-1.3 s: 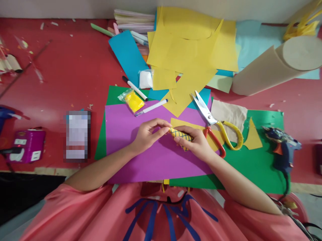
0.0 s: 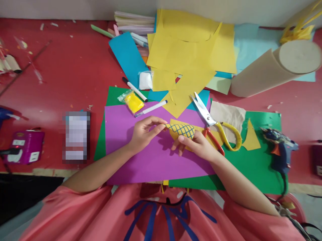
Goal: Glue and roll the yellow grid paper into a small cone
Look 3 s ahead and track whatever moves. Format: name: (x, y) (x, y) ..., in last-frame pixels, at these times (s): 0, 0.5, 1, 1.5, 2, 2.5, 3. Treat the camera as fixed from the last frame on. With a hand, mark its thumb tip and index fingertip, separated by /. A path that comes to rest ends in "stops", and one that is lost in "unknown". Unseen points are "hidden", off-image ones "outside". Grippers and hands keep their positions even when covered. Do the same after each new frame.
yellow paper cone with blue grid: (181, 131) (181, 130) (181, 130) (183, 122) (173, 130) (168, 136) (168, 140)
left hand: (165, 125)/(165, 124) (163, 123)/(164, 122) (165, 124)/(164, 124) (169, 129)/(169, 125) (168, 135)/(172, 127) (167, 138)/(164, 135) (162, 140)/(158, 141)

